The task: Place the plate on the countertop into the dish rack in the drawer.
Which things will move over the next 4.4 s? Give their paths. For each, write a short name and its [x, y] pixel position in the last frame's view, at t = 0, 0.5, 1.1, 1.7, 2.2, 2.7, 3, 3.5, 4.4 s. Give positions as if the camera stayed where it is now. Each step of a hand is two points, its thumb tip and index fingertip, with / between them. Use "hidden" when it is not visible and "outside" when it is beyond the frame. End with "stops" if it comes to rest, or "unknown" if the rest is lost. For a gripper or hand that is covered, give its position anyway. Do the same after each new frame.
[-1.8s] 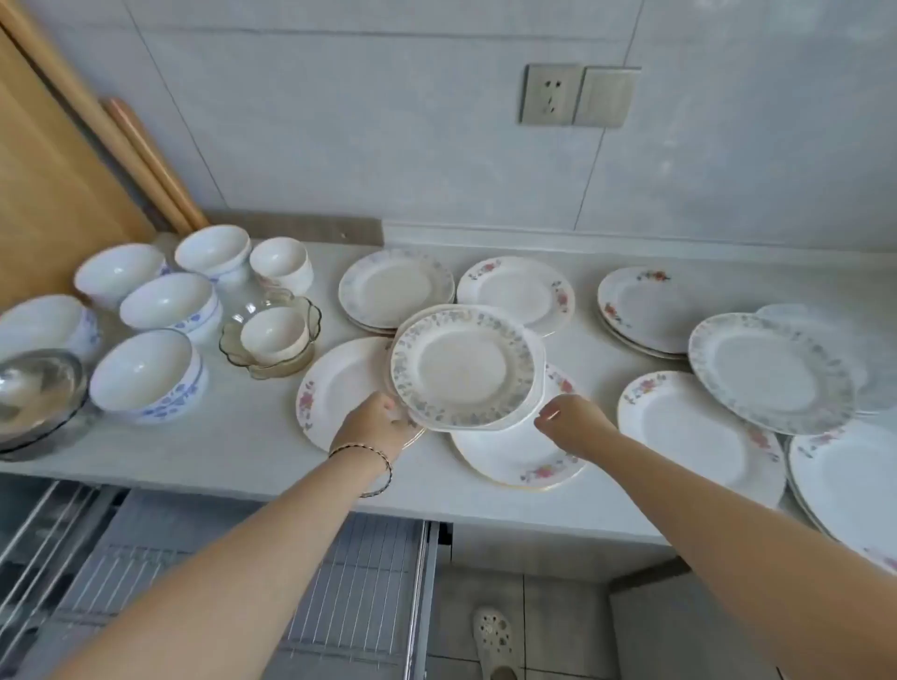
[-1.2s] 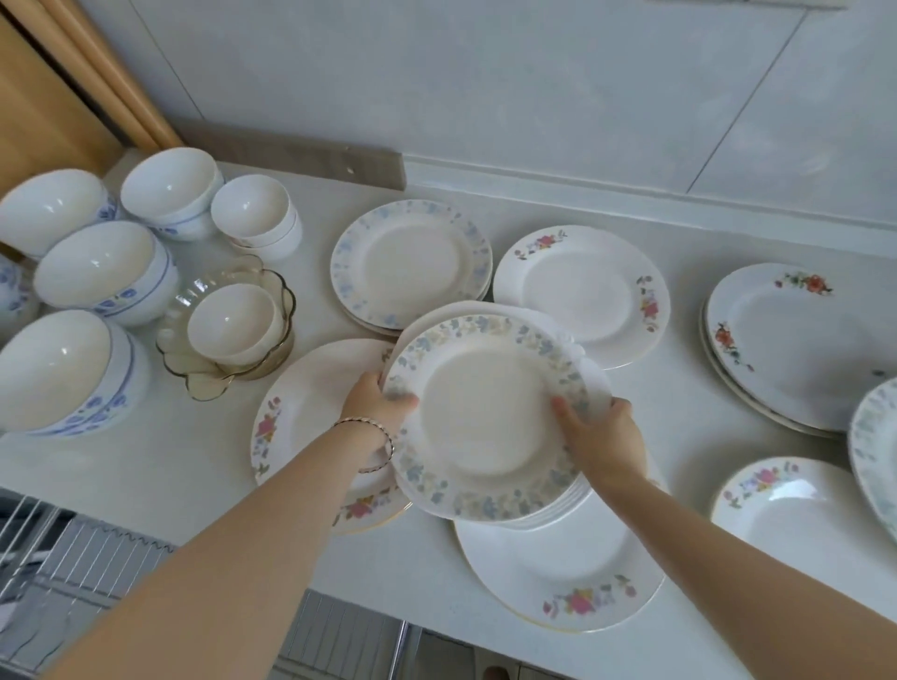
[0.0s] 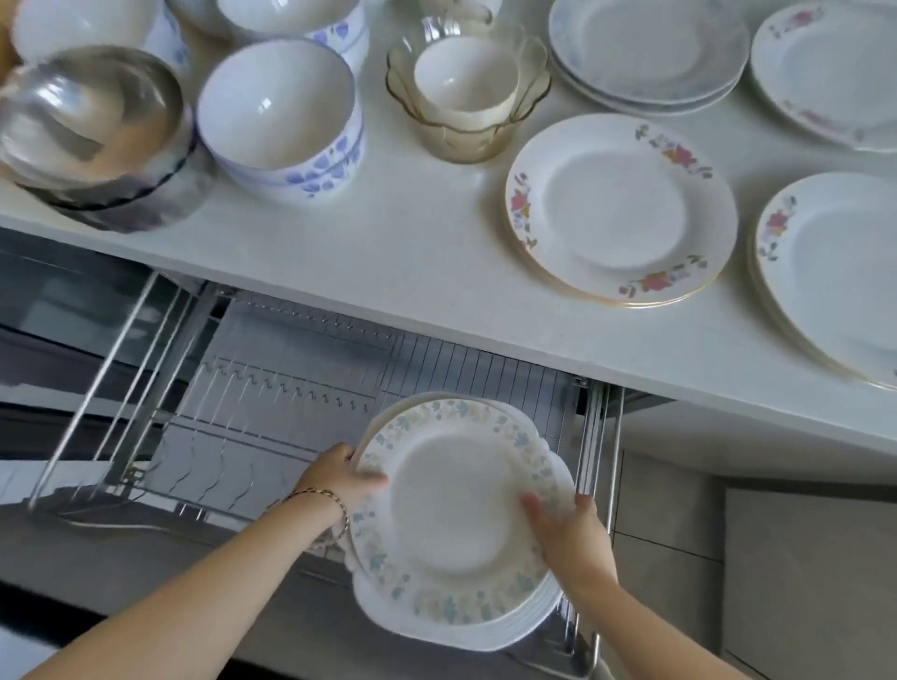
stack of white plates with blue-green leaf rim: [453, 512] [497, 424] [506, 423] [527, 434] [527, 434] [527, 434] [527, 434] [527, 434] hidden
gold-rimmed pink floral plate stack: [619, 210] [619, 210] [619, 210] [619, 210] [602, 221] [610, 263] [486, 452] [460, 481] [503, 423]
left hand: [384, 474]/[371, 464] [440, 405]/[427, 400] [453, 407]/[426, 371] [512, 309]/[534, 320] [525, 229]/[495, 220] [505, 282]/[496, 271] [374, 454]/[372, 440] [395, 463]/[385, 440] [463, 436]/[431, 400]
right hand: [528, 487]/[561, 500] [556, 425]/[578, 426] [544, 444]/[574, 437] [619, 333]/[592, 326] [676, 180]/[693, 179] [695, 209]/[699, 192] [569, 404]/[585, 373] [514, 474]/[537, 457] [577, 420]/[582, 409]

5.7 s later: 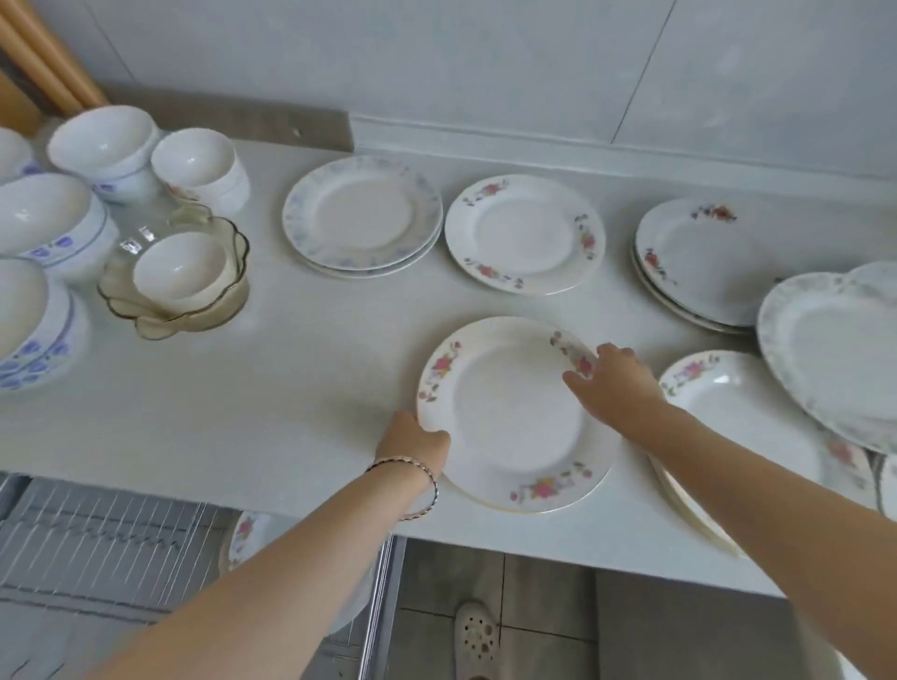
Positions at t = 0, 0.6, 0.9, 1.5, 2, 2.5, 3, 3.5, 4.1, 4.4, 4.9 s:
gold-rimmed pink floral plate: [519, 412] [435, 468] [208, 610] [249, 607] [301, 552] [300, 551] [283, 549] stops
white plate with blue-green leaf rim: [838, 358] [838, 358] [838, 358] [838, 358] [838, 358] [838, 358] [838, 358] [838, 358] [847, 367] [778, 387] [283, 576]
left hand: [435, 439]/[421, 429] [328, 509]/[330, 486] [93, 651]/[96, 619] [166, 611]/[178, 596] [231, 563]/[234, 550] [243, 579]/[237, 552] [249, 574]/[276, 582] [607, 464]/[619, 462] [813, 412]/[814, 393] [742, 406]/[732, 408] [174, 657]/[180, 610]
right hand: [570, 370]/[595, 362] [502, 421]/[522, 411] [293, 558]/[319, 541] [317, 602]/[342, 594] [367, 557]/[387, 538] [347, 574]/[383, 533] [320, 589]/[330, 567] [793, 444]/[790, 419] outside [890, 457]/[886, 429] [355, 652]/[371, 587]

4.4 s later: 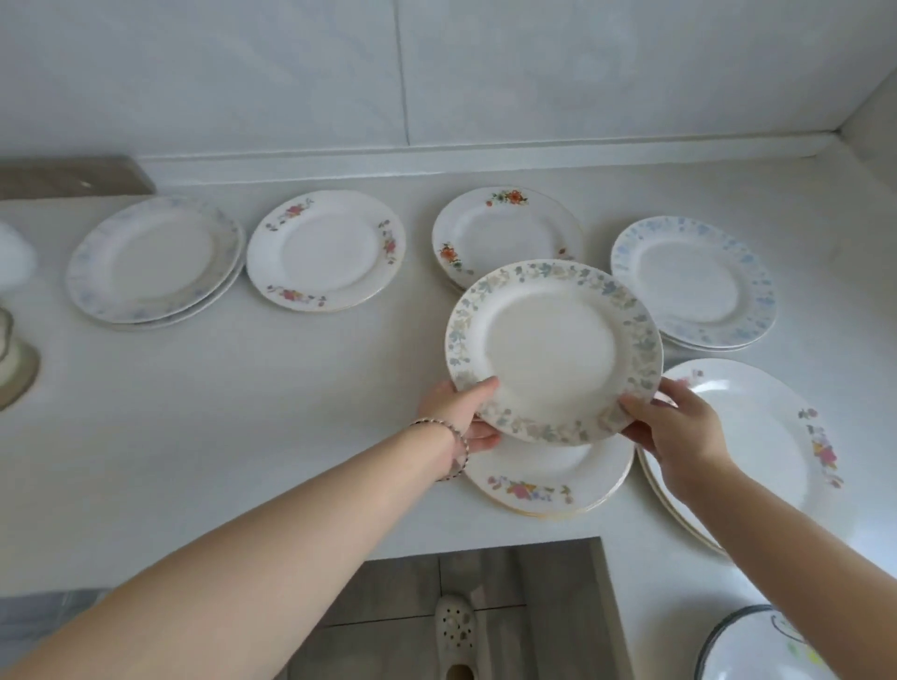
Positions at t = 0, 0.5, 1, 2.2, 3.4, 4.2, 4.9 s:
white plate with blue-green leaf rim: [554, 352] [58, 654] outside [152, 614] [144, 610] [144, 610] hidden
gold-rimmed pink floral plate stack: [547, 467] [547, 467] hidden hidden [515, 428] outside [149, 627]
left hand: [500, 382]/[494, 385] outside outside [89, 679]/[106, 654] [433, 474]/[429, 460] outside [71, 625]/[94, 603]
right hand: [620, 400]/[623, 375] outside/[123, 644] outside outside/[191, 660] [548, 384]/[571, 365] outside [220, 628]/[230, 602]

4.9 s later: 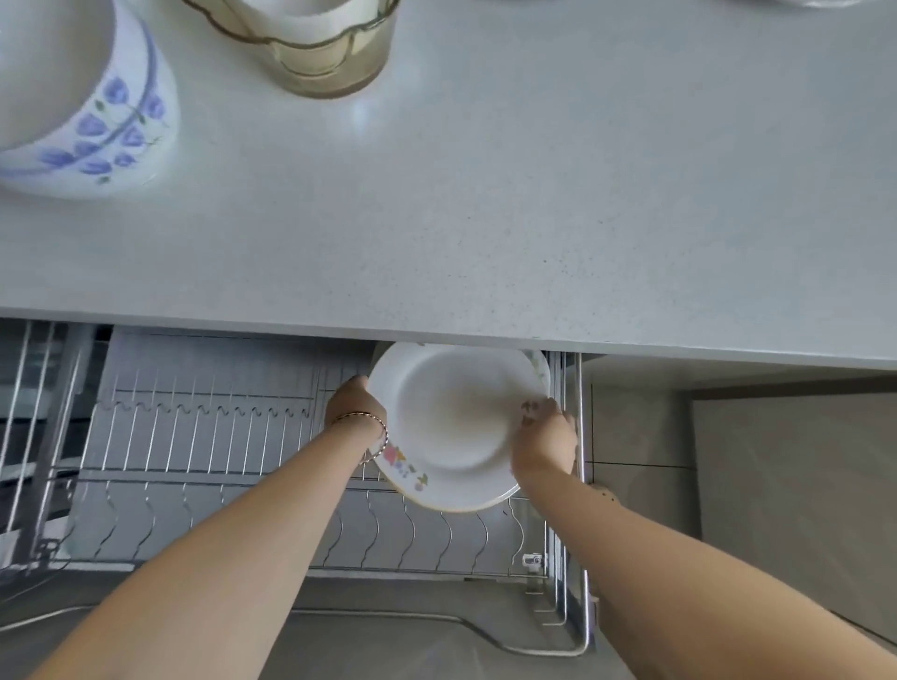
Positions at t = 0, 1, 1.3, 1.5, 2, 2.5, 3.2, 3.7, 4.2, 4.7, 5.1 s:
gold-rimmed pink floral plate stack: [455, 418] [465, 406] [486, 395] [486, 395] [486, 395] [486, 395] [486, 395] [486, 395] hidden hidden hidden
gold-rimmed pink floral plate stack: outside outside outside outside outside outside [601, 458] [440, 480] [464, 418] [459, 409] [469, 391]
left hand: [362, 404]/[368, 389] [408, 444]/[392, 426] [622, 418]/[641, 429] outside outside outside [447, 553]/[445, 511] [327, 519]/[334, 488] [368, 423]/[369, 391] [414, 432]/[389, 411] [425, 470]/[430, 475]
right hand: [541, 430]/[531, 407] [521, 481]/[518, 472] [734, 462]/[702, 441] outside outside outside [714, 448]/[746, 422] [508, 490]/[528, 478] [529, 465]/[541, 440] [524, 463]/[548, 420] [532, 511]/[528, 504]

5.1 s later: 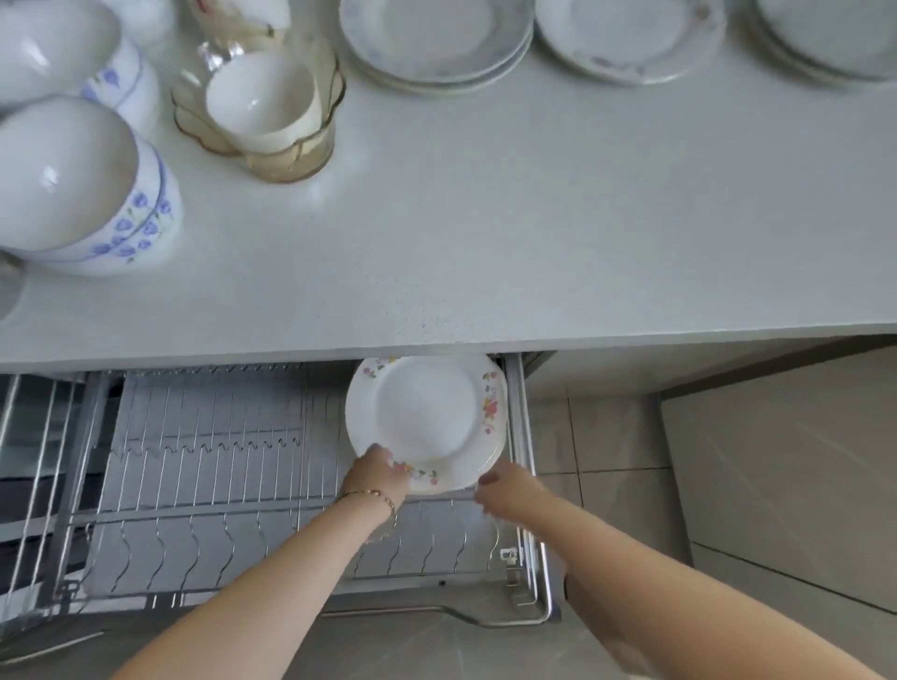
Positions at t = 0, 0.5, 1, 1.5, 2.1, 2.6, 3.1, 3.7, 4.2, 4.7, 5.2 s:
black-rimmed plate with orange flowers: outside outside outside outside [870, 360] [412, 505] [429, 417] [425, 418] [431, 427] stops
left hand: [394, 469]/[400, 474] [780, 377]/[798, 377] outside outside [704, 392]/[730, 380] [309, 514]/[326, 503] [354, 415]/[362, 416] [367, 464]/[375, 420] [398, 321]/[423, 315] [564, 117]/[545, 104] [589, 91]/[575, 74]
right hand: [486, 494]/[488, 492] outside outside outside outside [486, 480]/[487, 495] [501, 420]/[488, 417] [486, 446]/[493, 405] [523, 325]/[510, 332] [694, 55]/[698, 48] [685, 40]/[684, 53]

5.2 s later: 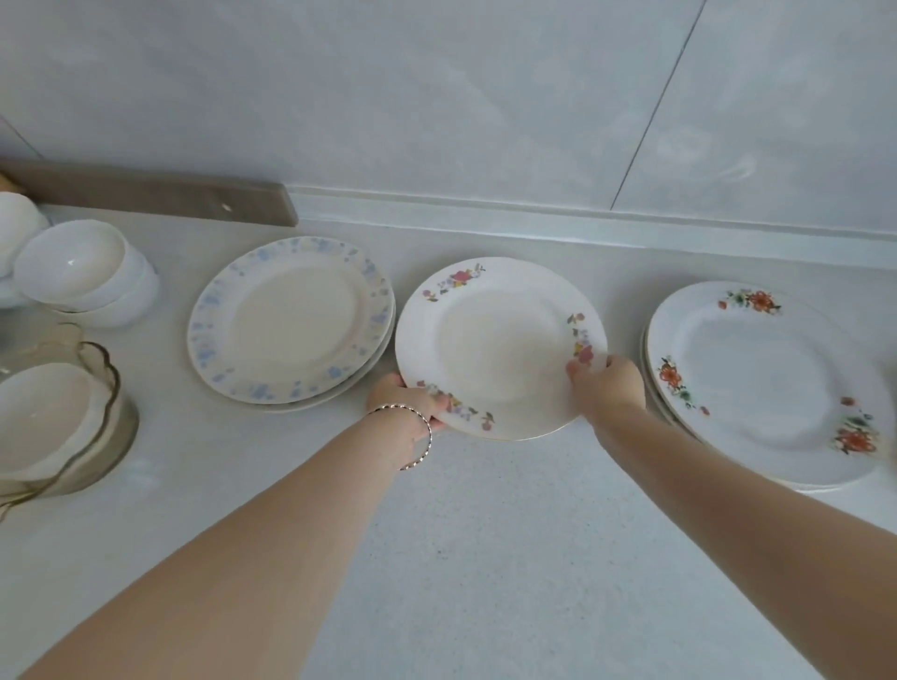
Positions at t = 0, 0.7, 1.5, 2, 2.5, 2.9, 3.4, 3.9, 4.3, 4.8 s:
gold-rimmed pink floral plate: [500, 346] outside outside outside outside outside outside outside outside hidden
left hand: [447, 408]/[434, 386] outside outside outside outside outside outside outside outside outside/[4, 659]
right hand: [574, 360]/[583, 362] outside outside outside outside outside outside outside outside [296, 663]/[310, 607]

